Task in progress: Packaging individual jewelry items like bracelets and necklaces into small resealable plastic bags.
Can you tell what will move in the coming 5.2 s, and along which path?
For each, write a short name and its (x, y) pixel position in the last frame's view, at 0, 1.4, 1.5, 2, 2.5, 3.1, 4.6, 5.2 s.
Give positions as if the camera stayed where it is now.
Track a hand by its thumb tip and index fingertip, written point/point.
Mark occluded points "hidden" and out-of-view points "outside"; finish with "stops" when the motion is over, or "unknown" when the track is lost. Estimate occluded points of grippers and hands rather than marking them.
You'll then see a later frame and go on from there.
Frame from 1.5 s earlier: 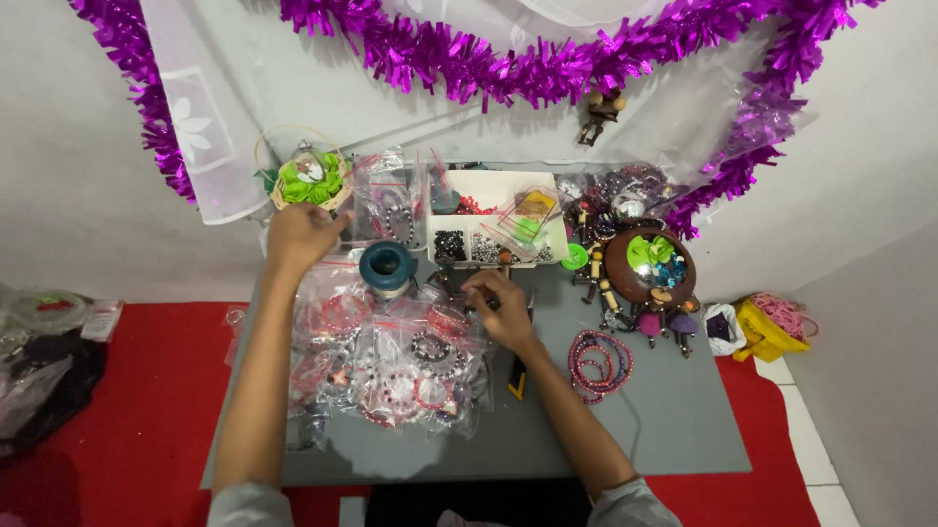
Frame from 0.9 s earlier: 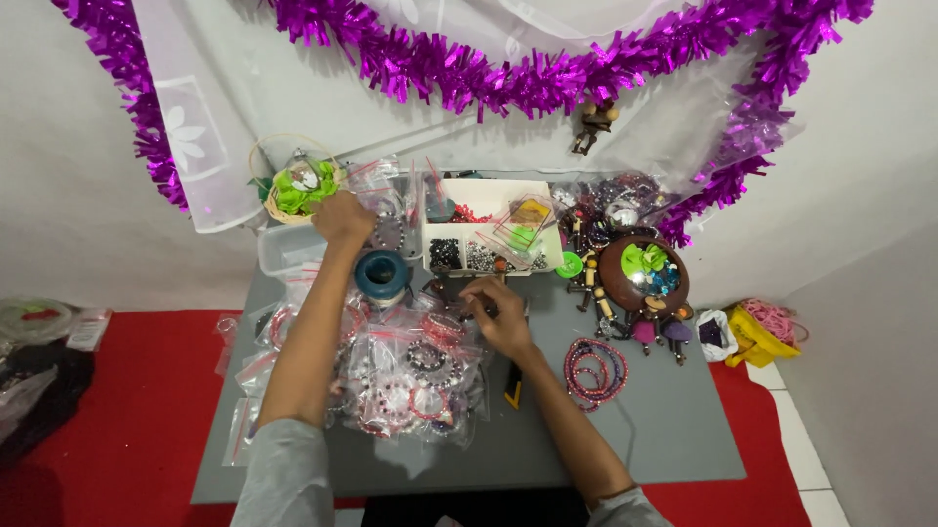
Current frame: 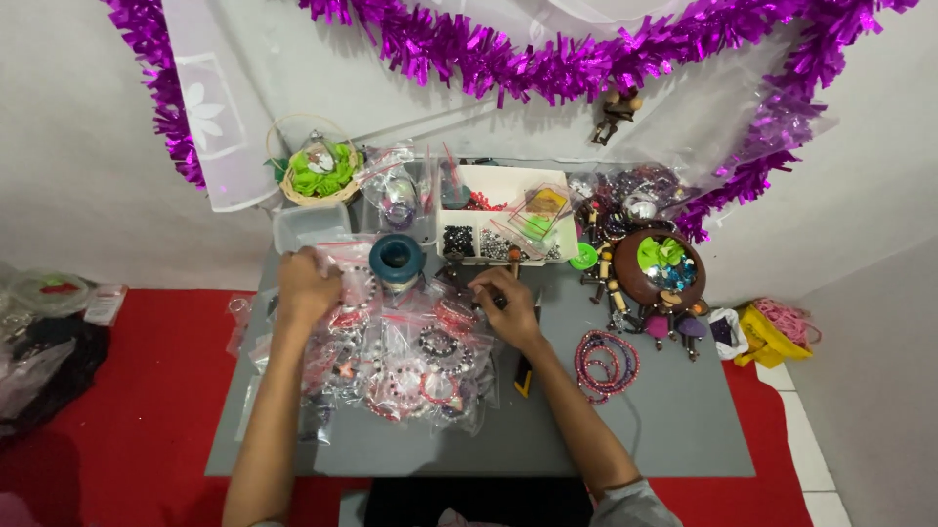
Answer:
zip bag with purple bracelets: (396, 201) (398, 198) (401, 183) (355, 297) (336, 408) (347, 405) (390, 419) (411, 365)
zip bag with white bracelet and pink charm: (448, 179) (448, 179) (448, 179) (442, 179) (443, 177) (435, 170) (425, 383) (420, 336)
clear zip bag with red seal: hidden hidden hidden hidden hidden hidden (369, 241) (424, 281)
left hand: (334, 271)/(323, 267) (371, 176)/(367, 171) (368, 166)/(368, 156) (330, 251)/(334, 245) (307, 377)/(316, 375) (323, 376)/(334, 378) (381, 381)/(382, 375) (384, 331)/(385, 323)
right hand: (478, 286)/(469, 285) (493, 273)/(484, 273) (493, 270)/(483, 272) (409, 183)/(442, 187) (447, 173)/(448, 171) (450, 161)/(454, 162) (381, 230)/(383, 240) (453, 263)/(451, 274)

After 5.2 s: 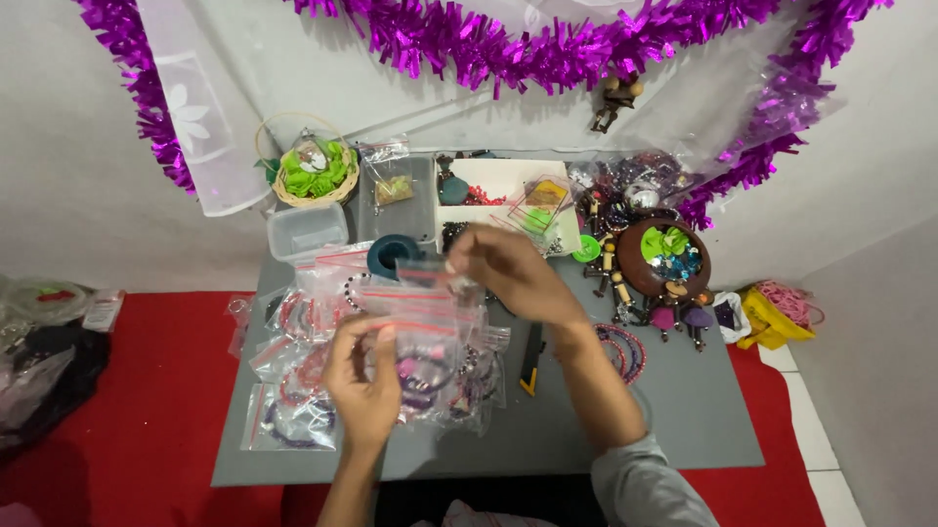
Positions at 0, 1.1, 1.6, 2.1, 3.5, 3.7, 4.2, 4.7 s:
zip bag with purple bracelets: (418, 366) (457, 347) (463, 343) (466, 334) (437, 324) (453, 339) (423, 315) (392, 332)
zip bag with white bracelet and pink charm: (425, 334) (476, 317) (481, 319) (477, 312) (448, 303) (466, 315) (433, 292) (408, 312)
clear zip bag with red seal: (428, 281) (483, 286) (476, 286) (484, 279) (510, 280) (511, 256) (488, 272) (483, 262)
left hand: (389, 333)/(389, 324) (444, 312)/(445, 316) (462, 313)/(464, 313) (448, 307)/(454, 307) (408, 289)/(411, 286) (433, 298)/(439, 296) (388, 279)/(392, 274) (363, 294)/(360, 264)
right hand: (458, 262)/(455, 272) (497, 285)/(489, 290) (488, 289)/(481, 287) (503, 277)/(494, 280) (531, 271)/(532, 262) (526, 265)/(528, 259) (502, 260)/(506, 246) (504, 260)/(501, 258)

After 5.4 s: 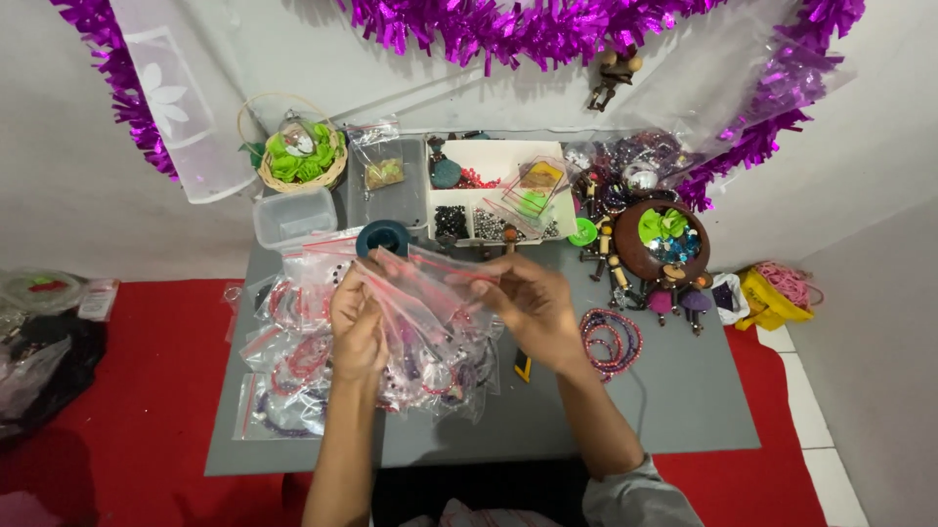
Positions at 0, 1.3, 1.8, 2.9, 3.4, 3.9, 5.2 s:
zip bag with purple bracelets: (410, 319) (436, 312) (364, 296) (346, 270) (340, 273) (338, 279) (346, 283)
zip bag with white bracelet and pink charm: (428, 300) (449, 300) (365, 261) (344, 239) hidden hidden (255, 319)
clear zip bag with red seal: (447, 281) (460, 268) (512, 236) (525, 243) (525, 243) (523, 243) (502, 274)
left hand: (383, 297)/(385, 283) (420, 281)/(424, 278) (330, 260)/(315, 252) (323, 233)/(293, 219) (333, 233)/(295, 200) (331, 249)/(345, 241) (490, 285)/(492, 280)
right hand: (468, 284)/(467, 274) (497, 247)/(482, 239) (570, 212)/(555, 211) (572, 219)/(558, 219) (567, 218)/(552, 217) (570, 219)/(556, 218) (484, 301)/(489, 292)

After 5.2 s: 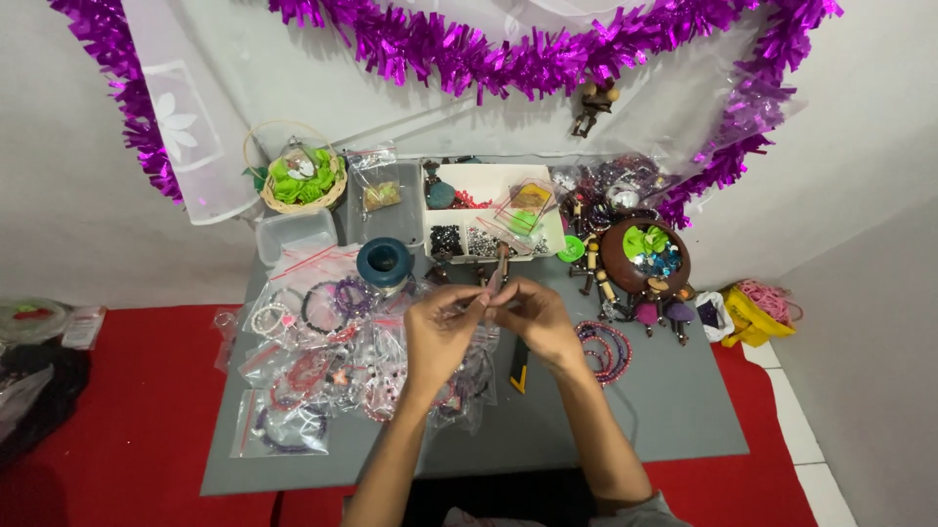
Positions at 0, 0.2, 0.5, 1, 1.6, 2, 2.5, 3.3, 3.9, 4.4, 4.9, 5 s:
clear zip bag with red seal: (495, 285) (500, 284) (483, 284) (484, 300) (467, 296) (463, 301) (470, 301) (477, 296) (480, 294) (476, 287) (482, 291) (485, 292)
small red bead bracelet: hidden hidden hidden hidden hidden (545, 335) (553, 292) (480, 294) (480, 292) (481, 297) stops
large pink bead bracelet: (602, 351) (602, 351) (602, 351) (602, 351) (588, 351) (539, 350) (515, 349) stops
dark purple bead bracelet: (607, 350) (607, 350) (607, 350) (607, 350) (564, 357) (540, 360) (519, 378) stops
left hand: (484, 296)/(486, 291) (498, 304)/(488, 291) (487, 294)/(487, 290) (472, 302)/(469, 297) (455, 301)/(464, 278) (453, 300)/(461, 277) (464, 302)/(471, 280) (482, 294)/(483, 284) (474, 281)/(478, 271) (478, 275)/(472, 251) (468, 261)/(466, 252) (468, 260)/(468, 255)
right hand: (479, 313)/(484, 303) (481, 312)/(486, 304) (492, 304)/(498, 298) (509, 299)/(515, 293) (565, 371)/(585, 347) (562, 332)/(548, 329) (559, 285)/(553, 278) (487, 284)/(474, 274) (494, 273)/(472, 267) (479, 292)/(483, 274) (511, 276)/(505, 272) (508, 273)/(501, 257)

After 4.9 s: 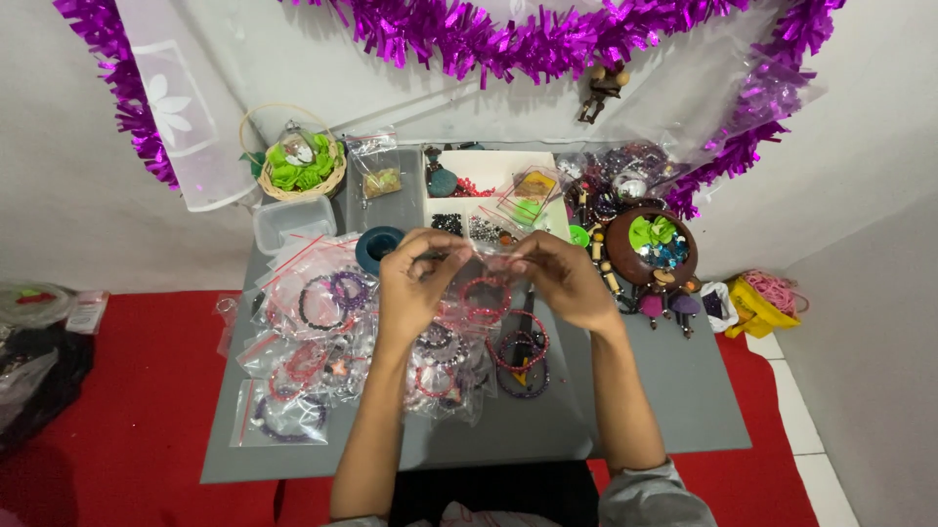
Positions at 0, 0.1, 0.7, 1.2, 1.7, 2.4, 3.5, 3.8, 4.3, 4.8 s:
clear zip bag with red seal: (485, 285) (488, 287) (493, 288) (495, 287) (494, 289) (498, 294) (495, 306) (380, 272) (337, 272) hidden
small red bead bracelet: (485, 297) (488, 297) (495, 300) (498, 296) (496, 297) (500, 303) (495, 320) (387, 283) hidden hidden
left hand: (470, 254)/(468, 244) (471, 253)/(471, 247) (483, 263)/(479, 262) (482, 264)/(484, 266) (489, 271)/(486, 271) (494, 274)/(490, 272) (478, 279)/(474, 274) (343, 252)/(347, 242) (323, 235)/(311, 231) (360, 230)/(337, 209)
right hand: (515, 270)/(509, 265) (511, 267)/(505, 251) (495, 272)/(499, 261) (500, 266)/(501, 263) (493, 272)/(494, 266) (506, 271)/(505, 267) (520, 271)/(517, 269) (528, 255)/(524, 242) (540, 248)/(537, 241) (457, 319)/(463, 300)

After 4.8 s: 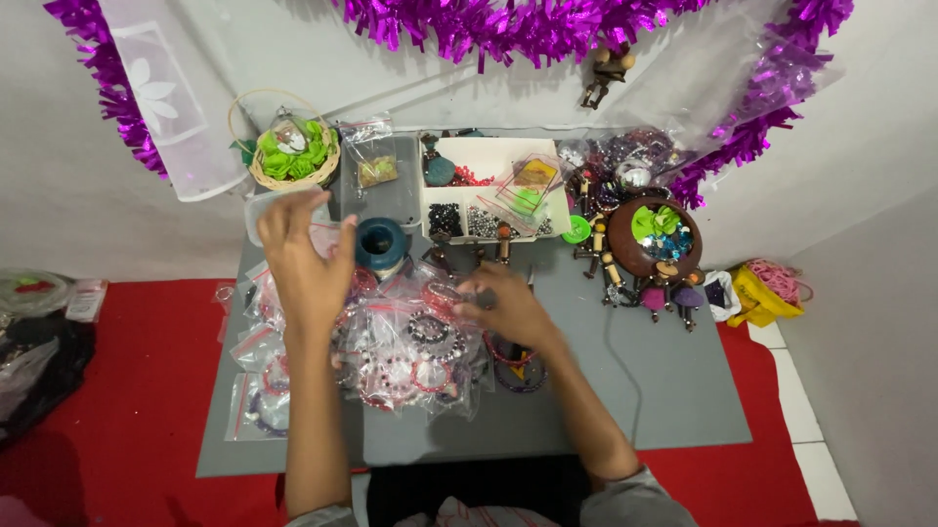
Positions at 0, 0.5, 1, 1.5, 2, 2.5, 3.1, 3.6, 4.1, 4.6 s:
zip bag with red bead bracelet: (429, 372) (429, 372) (429, 372) (432, 375) (453, 300) (484, 286) (477, 299) (482, 283) (484, 290) (463, 289)
left hand: (352, 221)/(327, 198) (408, 289)/(404, 279) (406, 302)/(409, 295) (404, 303)/(406, 296) (416, 289)/(417, 262) (431, 289)/(424, 257) (480, 292)/(470, 274) (494, 286)/(490, 290) (468, 282)/(460, 283) (444, 273)/(462, 258)
right hand: (454, 312)/(460, 292) (457, 306)/(454, 285) (447, 326)/(447, 320) (421, 401)/(432, 368) (492, 287)/(485, 289) (523, 264)/(518, 267) (485, 298)/(485, 288) (489, 289)/(489, 291) (509, 274)/(514, 282) (523, 329)/(520, 324)

